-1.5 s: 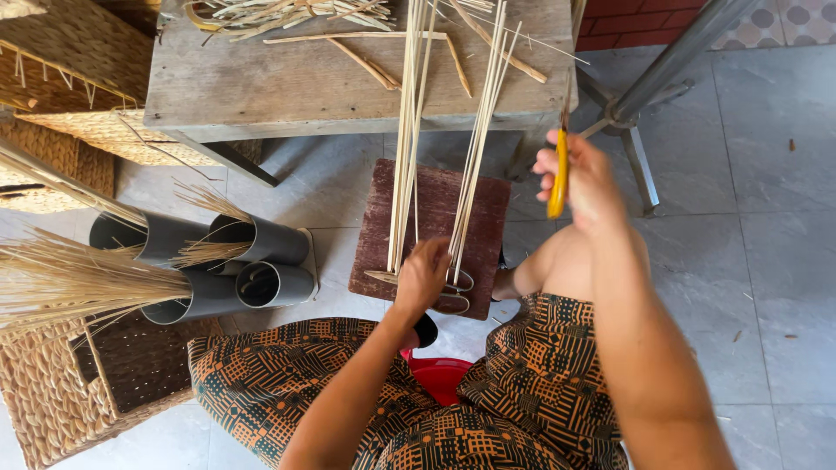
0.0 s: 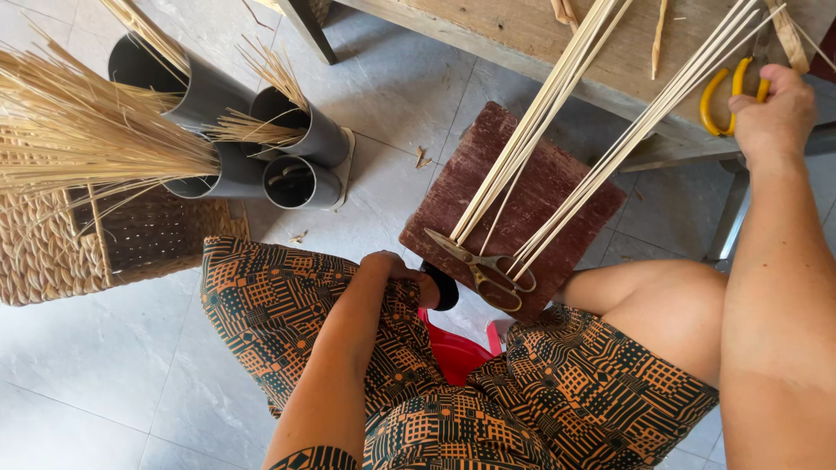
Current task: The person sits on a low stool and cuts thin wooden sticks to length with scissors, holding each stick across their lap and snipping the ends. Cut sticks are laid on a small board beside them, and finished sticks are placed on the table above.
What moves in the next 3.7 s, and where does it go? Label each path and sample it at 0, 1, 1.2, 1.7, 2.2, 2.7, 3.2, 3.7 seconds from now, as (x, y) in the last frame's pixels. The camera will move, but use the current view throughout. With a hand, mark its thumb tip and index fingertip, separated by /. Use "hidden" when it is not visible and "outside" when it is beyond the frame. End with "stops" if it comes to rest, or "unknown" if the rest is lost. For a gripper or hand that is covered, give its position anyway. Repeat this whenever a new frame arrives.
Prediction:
dark metal scissors: (481, 270) (481, 270) (481, 270) (481, 270) (477, 269) (481, 306) (252, 185) (245, 168)
small bundle of thin wooden sticks: (632, 138) (632, 138) (632, 138) (624, 153) (634, 151) (640, 127) (633, 133) (635, 118)
left hand: (433, 283)/(409, 291) (431, 288)/(411, 274) (426, 272)/(410, 269) (492, 320)/(503, 281) (488, 318)/(509, 279) (481, 352)/(495, 314) (288, 201)/(237, 189) (265, 146)/(213, 168)
right hand: (729, 93)/(762, 58) (615, 187)/(623, 193) (588, 184)/(607, 204) (564, 207)/(575, 193) (570, 214)/(574, 193) (580, 193)/(588, 164) (584, 183)/(587, 150) (578, 165)/(578, 135)

